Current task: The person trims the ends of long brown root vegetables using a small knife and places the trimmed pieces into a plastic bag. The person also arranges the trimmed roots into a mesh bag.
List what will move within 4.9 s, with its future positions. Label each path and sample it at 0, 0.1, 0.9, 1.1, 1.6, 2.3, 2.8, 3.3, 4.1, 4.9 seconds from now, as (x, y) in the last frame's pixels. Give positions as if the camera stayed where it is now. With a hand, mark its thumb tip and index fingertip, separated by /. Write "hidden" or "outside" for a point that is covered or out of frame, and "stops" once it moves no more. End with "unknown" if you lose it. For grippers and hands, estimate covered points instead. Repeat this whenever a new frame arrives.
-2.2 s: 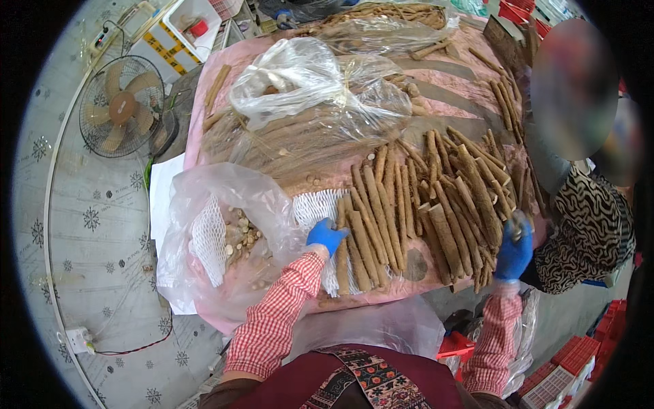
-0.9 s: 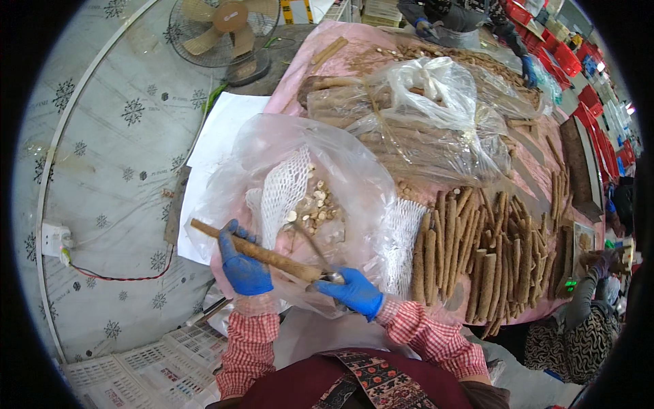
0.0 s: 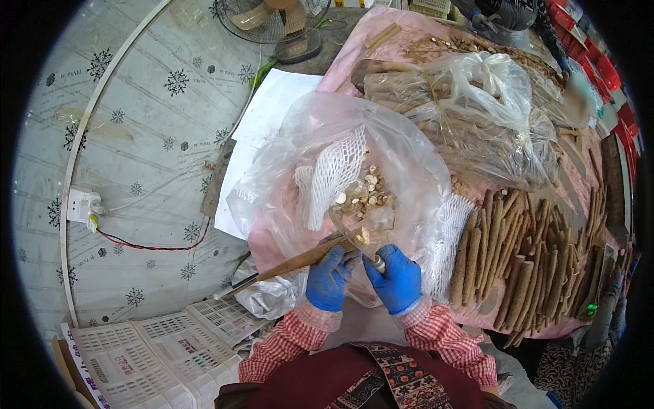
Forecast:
small curved knife: (356, 241) (360, 245) (487, 253) (574, 324) (574, 321) (509, 261) (363, 251) (375, 212) (368, 237) (483, 245)
long slender brown root: (304, 260) (303, 261) (422, 234) (578, 278) (579, 266) hidden hidden hidden hidden hidden
medium brown root: (458, 270) (458, 270) (458, 270) (458, 270) (446, 270) (438, 263) (362, 261) (318, 248) (317, 241) (435, 231)
left hand: (336, 249)/(340, 235) (328, 251)/(332, 236) (431, 280)/(438, 261) (462, 278)/(459, 267) (470, 255)/(454, 237) (452, 254)/(454, 244) (368, 268)/(367, 256) (324, 231)/(327, 225) (322, 232)/(333, 225) (432, 265)/(429, 250)
right hand: (366, 260)/(378, 259) (364, 255)/(375, 253) (460, 279)/(452, 275) (562, 312)/(559, 314) (566, 315)/(567, 313) (492, 276)/(492, 279) (396, 264)/(401, 256) (379, 242)/(379, 242) (368, 251)/(381, 252) (460, 271)/(452, 271)

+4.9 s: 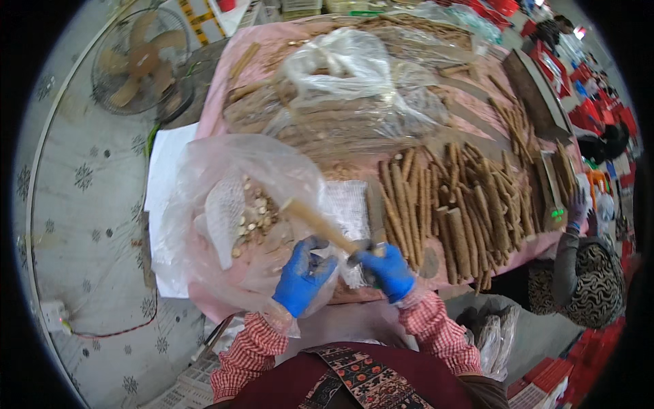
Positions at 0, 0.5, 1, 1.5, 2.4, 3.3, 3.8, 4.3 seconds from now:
small curved knife: (376, 220) (532, 212) (397, 223) (277, 262) (283, 217) (290, 247) (276, 242) (280, 259)
short thick brown root: (382, 259) (383, 261) (340, 257) (273, 271) (235, 269) (250, 286) (247, 265) (242, 266)
left hand: (332, 259)/(327, 246) (387, 245)/(370, 236) (346, 255)/(342, 242) (288, 275)/(279, 262) (232, 269)/(233, 256) (267, 290)/(258, 275) (238, 259)/(251, 250) (235, 270)/(244, 253)
right hand: (361, 254)/(357, 257) (528, 215)/(530, 216) (396, 243)/(406, 244) (310, 263)/(313, 255) (275, 262)/(277, 258) (295, 252)/(299, 247) (279, 271)/(279, 265) (285, 270)/(295, 265)

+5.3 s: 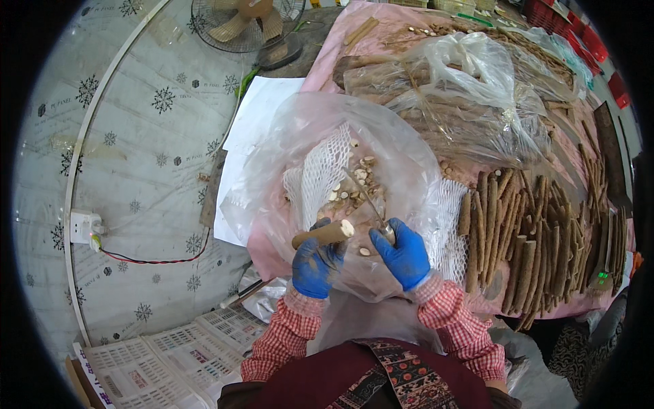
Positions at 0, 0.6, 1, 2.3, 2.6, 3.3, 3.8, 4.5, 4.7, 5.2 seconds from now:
small curved knife: (368, 202) (492, 219) (551, 339) (494, 385) (454, 407) (436, 392) (450, 267) (393, 224) (383, 209) (373, 195)
short thick brown root: (322, 235) (429, 244) (519, 330) (475, 368) (438, 405) hidden hidden hidden hidden hidden
long thick brown root: (472, 252) (472, 252) (472, 252) (470, 262) (467, 267) (485, 280) (448, 272) (343, 251) (321, 229) (308, 236)
left hand: (307, 241)/(322, 221) (375, 241)/(376, 224) (451, 260)/(456, 252) (468, 251)/(475, 240) (477, 243)/(486, 234) (481, 292)/(486, 279) (445, 289)/(449, 277) (349, 262)/(354, 246) (329, 241)/(330, 222) (326, 231)/(339, 222)
right hand: (375, 234)/(382, 233) (447, 253)/(454, 239) (523, 339)/(529, 337) (479, 386)/(478, 377) outside (418, 395)/(416, 397) (466, 296)/(478, 294) (396, 230)/(406, 232) (385, 233)/(389, 234) (363, 232)/(362, 221)

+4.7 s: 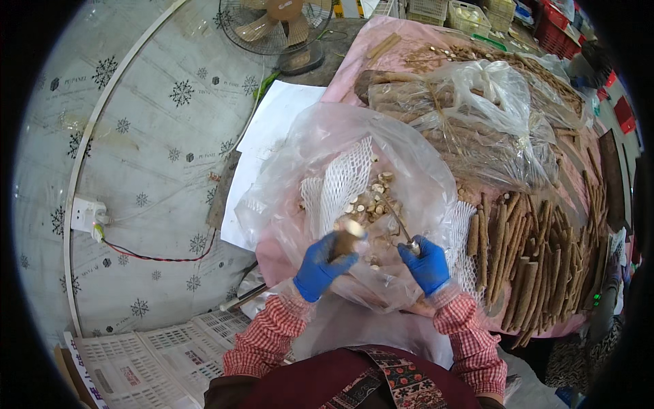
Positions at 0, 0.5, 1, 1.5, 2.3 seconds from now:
small curved knife: (401, 225) (397, 212) (355, 227) (381, 214) (488, 248)
long thick brown root: (343, 241) (328, 246) (325, 246) (316, 234) (434, 254)
left hand: (350, 253)/(352, 235) (348, 243)/(359, 235) (327, 238)/(343, 228) (314, 232)/(330, 221) (406, 231)/(412, 226)
right hand: (401, 248)/(404, 250) (385, 246)/(384, 236) (375, 253)/(388, 250) (387, 237)/(391, 237) (471, 273)/(461, 274)

